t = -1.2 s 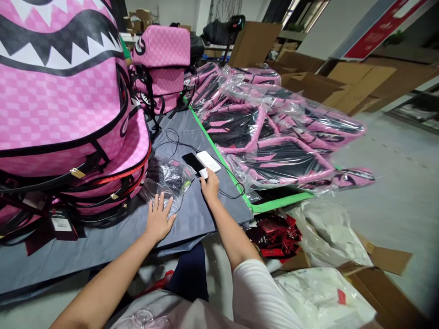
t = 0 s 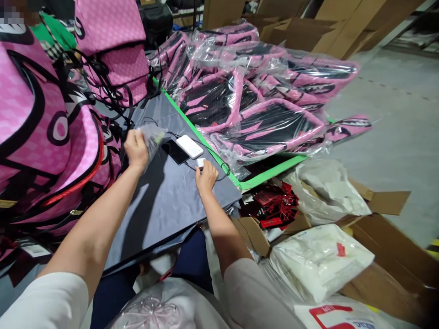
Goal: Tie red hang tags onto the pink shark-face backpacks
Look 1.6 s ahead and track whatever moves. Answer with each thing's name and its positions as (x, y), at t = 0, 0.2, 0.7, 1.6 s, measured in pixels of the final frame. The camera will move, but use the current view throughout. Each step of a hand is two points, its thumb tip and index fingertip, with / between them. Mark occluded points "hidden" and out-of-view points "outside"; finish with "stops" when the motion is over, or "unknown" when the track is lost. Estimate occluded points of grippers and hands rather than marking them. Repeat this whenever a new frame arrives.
clear plastic bag of small items: (150, 143) (151, 159) (159, 167) (159, 167)
small white plug-like device: (200, 163) (201, 163) (199, 164) (194, 172)
left hand: (139, 135)/(142, 143) (164, 156)/(165, 160) (157, 216)/(154, 198) (151, 211)/(146, 192)
right hand: (198, 168)/(202, 161) (199, 167)/(203, 160) (197, 168)/(201, 160) (167, 200)/(169, 183)

